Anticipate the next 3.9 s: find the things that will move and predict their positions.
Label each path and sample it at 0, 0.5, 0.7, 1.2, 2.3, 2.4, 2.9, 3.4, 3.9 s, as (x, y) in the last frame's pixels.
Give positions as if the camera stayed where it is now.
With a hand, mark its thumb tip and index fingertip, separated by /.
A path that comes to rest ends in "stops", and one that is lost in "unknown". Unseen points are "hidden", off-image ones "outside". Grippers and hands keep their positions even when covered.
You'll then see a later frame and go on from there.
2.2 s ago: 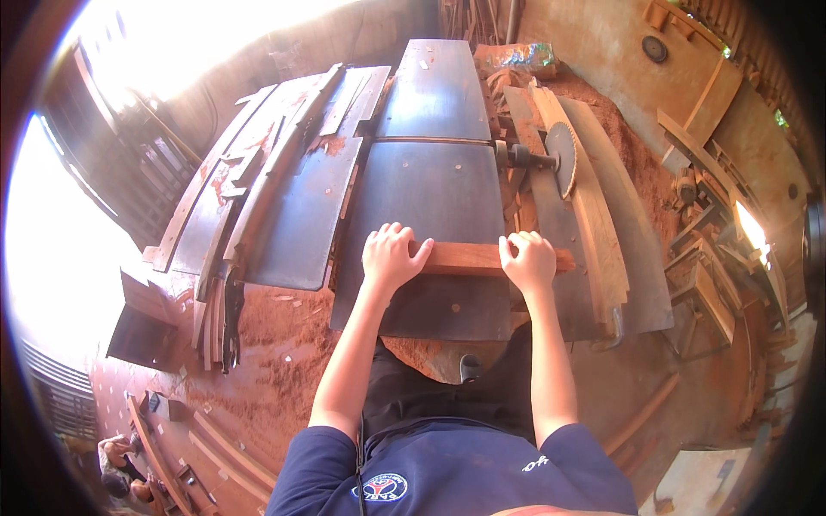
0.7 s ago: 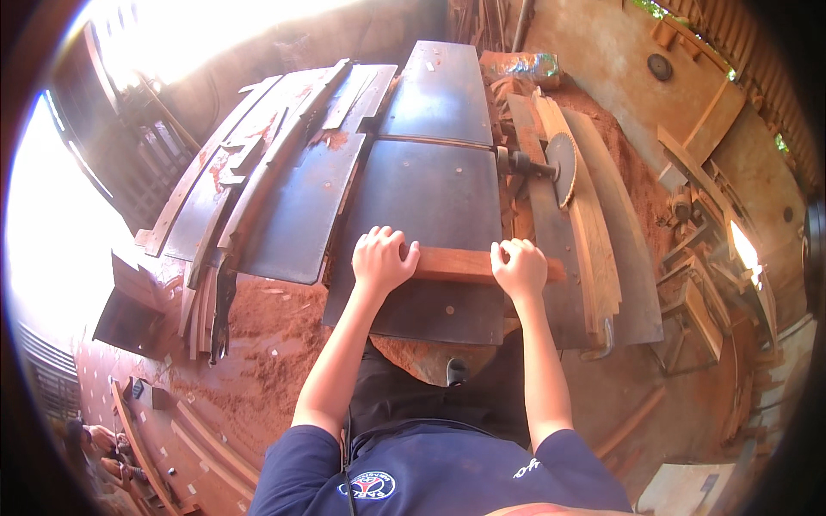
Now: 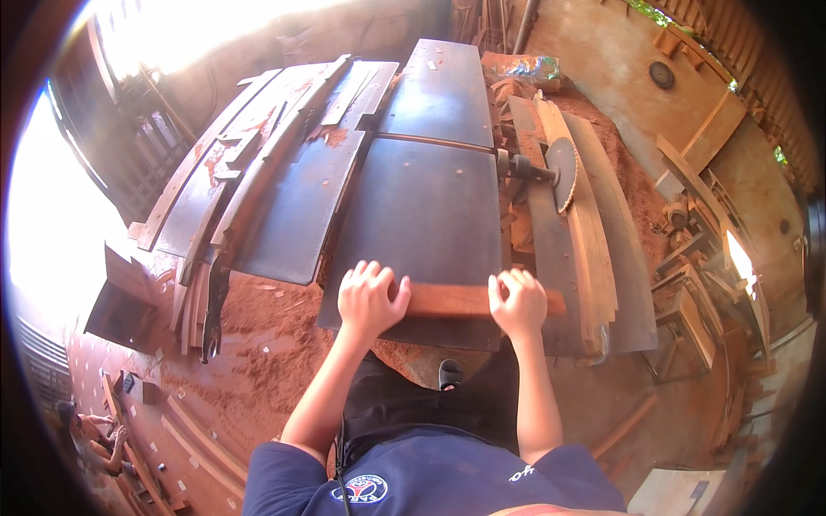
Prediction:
reddish-brown wooden block: (457, 301) (453, 300) (453, 329) (449, 270) (449, 336) (450, 313) (450, 309) (457, 256) (456, 330)
left hand: (404, 280)/(387, 290) (400, 279)/(384, 288) (399, 305)/(384, 311) (396, 251)/(379, 261) (393, 314)/(376, 320) (396, 286)/(382, 291) (394, 296)/(378, 302) (407, 239)/(390, 248) (402, 313)/(384, 320)
right hand: (492, 279)/(500, 291) (488, 279)/(498, 290) (491, 307)/(499, 318) (481, 247)/(488, 258) (486, 316)/(493, 326) (487, 294)/(496, 307) (483, 281)/(492, 292) (489, 233)/(497, 246) (493, 306)/(500, 315)

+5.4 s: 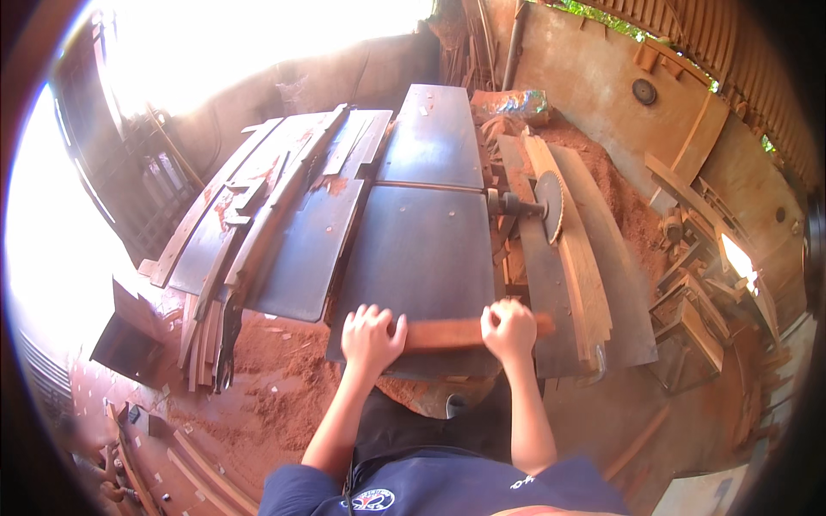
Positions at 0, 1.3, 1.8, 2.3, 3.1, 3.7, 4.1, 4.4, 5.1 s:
reddish-brown wooden block: (453, 333) (450, 308) (451, 344) (451, 344) (449, 309) (446, 272) (454, 360) (455, 336) (458, 361)
left hand: (402, 318)/(386, 328) (399, 294)/(385, 306) (398, 326)/(384, 336) (397, 331)/(383, 340) (396, 289)/(384, 298) (395, 253)/(386, 260) (396, 352)/(384, 357) (403, 318)/(389, 326) (403, 340)/(390, 350)
right hand: (487, 311)/(491, 319) (482, 285)/(488, 295) (487, 320)/(494, 331) (485, 317)/(494, 326) (485, 286)/(490, 294) (478, 250)/(482, 262) (488, 334)/(496, 341) (491, 315)/(498, 325) (495, 339)/(501, 348)

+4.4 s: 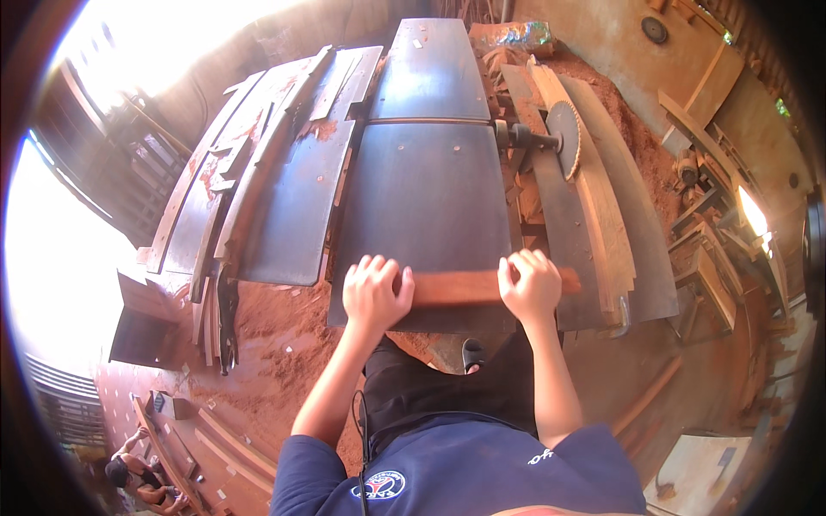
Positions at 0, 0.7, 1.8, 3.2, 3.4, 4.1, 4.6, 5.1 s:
reddish-brown wooden block: (466, 286) (470, 315) (457, 243) (440, 233) (436, 209) (455, 305) (449, 252) (446, 241)
left hand: (407, 270)/(392, 279) (408, 295)/(395, 307) (401, 222)/(384, 237) (376, 221)/(365, 236) (378, 198)/(366, 209) (387, 289)/(375, 300) (386, 235)/(372, 245) (383, 221)/(367, 230)
right hand: (504, 260)/(512, 271) (510, 287)/(517, 297) (491, 216)/(498, 226) (475, 200)/(482, 213) (471, 175)/(477, 186) (491, 272)/(502, 286) (485, 221)/(493, 232) (481, 213)/(488, 225)

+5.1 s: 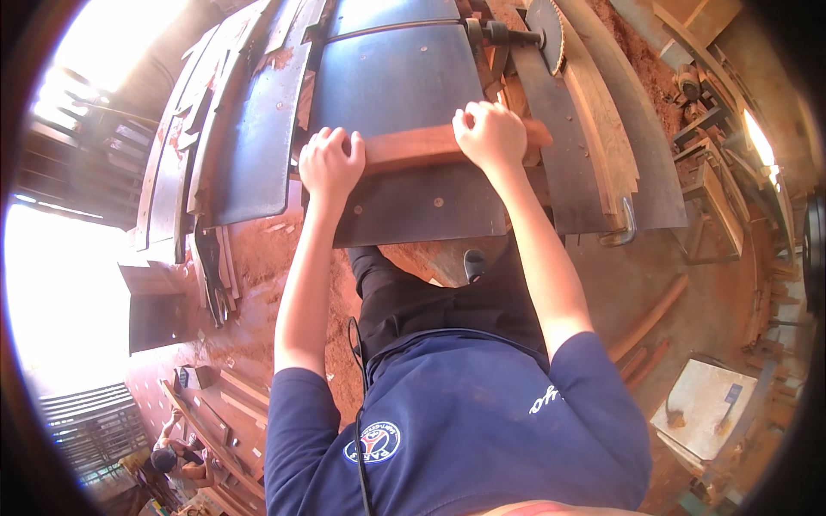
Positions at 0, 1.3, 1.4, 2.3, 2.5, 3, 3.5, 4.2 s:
reddish-brown wooden block: (426, 146) (449, 225) (448, 222) (451, 184) (441, 196) (405, 163) (421, 202) (409, 146)
left hand: (355, 134)/(341, 146) (372, 208)/(359, 222) (372, 208)/(359, 222) (367, 173)/(358, 190) (361, 187)/(354, 206) (377, 212)/(340, 203) (394, 255)/(358, 238) (385, 190)/(353, 175)
right hand: (461, 112)/(471, 126) (489, 182)/(497, 191) (489, 181)/(498, 191) (495, 145)/(503, 164) (481, 153)/(489, 168) (417, 110)/(430, 117) (432, 145)/(449, 154) (423, 97)/(434, 104)

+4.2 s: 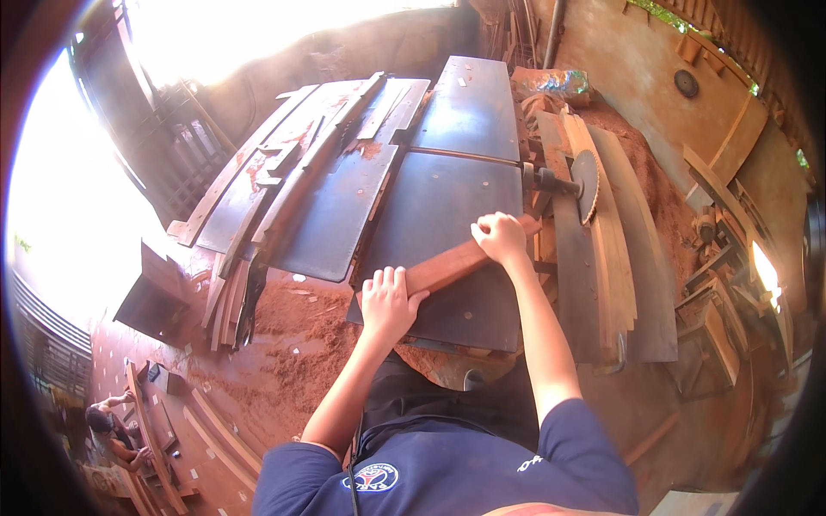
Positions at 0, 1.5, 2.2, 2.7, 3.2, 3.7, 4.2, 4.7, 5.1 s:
reddish-brown wooden block: (453, 264) (483, 270) (479, 319) (476, 336) (480, 239) (477, 335) (477, 226) (461, 353) (477, 231)
left hand: (425, 295)/(401, 275) (456, 285)/(428, 261) (446, 323)/(431, 302) (448, 348)/(440, 319) (463, 253)/(443, 229) (466, 344)/(436, 316) (464, 242)/(431, 222) (449, 362)/(414, 332) (462, 245)/(430, 222)
right hand: (474, 226)/(481, 234) (521, 248)/(528, 262) (518, 314)/(525, 306) (511, 356)/(521, 326) (505, 259)/(516, 234) (506, 350)/(523, 326) (497, 247)/(511, 225) (492, 368)/(510, 347) (496, 247)/(512, 228)

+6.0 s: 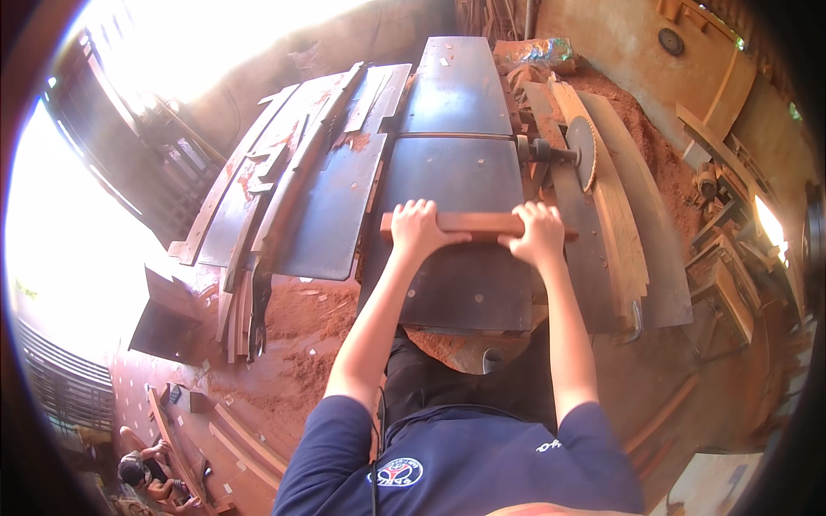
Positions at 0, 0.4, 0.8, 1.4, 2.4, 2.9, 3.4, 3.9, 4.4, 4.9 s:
reddish-brown wooden block: (479, 226) (479, 298) (480, 251) (478, 326) (484, 313) (479, 242) (476, 254) (474, 281) (478, 235) (480, 298)
left hand: (466, 243)/(428, 224) (471, 313)/(431, 291) (474, 266)/(435, 248) (470, 337)/(428, 315) (475, 326)/(436, 304) (469, 258)/(433, 240) (464, 272)/(431, 249) (465, 295)/(429, 273) (470, 250)/(433, 234) (468, 308)/(436, 287)
right hand: (502, 242)/(515, 220) (510, 312)/(525, 288) (513, 265)/(523, 241) (511, 336)/(525, 313) (515, 325)/(527, 300) (506, 258)/(519, 235) (503, 271)/(517, 250) (508, 292)/(519, 270) (504, 248)/(516, 225) (518, 304)/(523, 280)

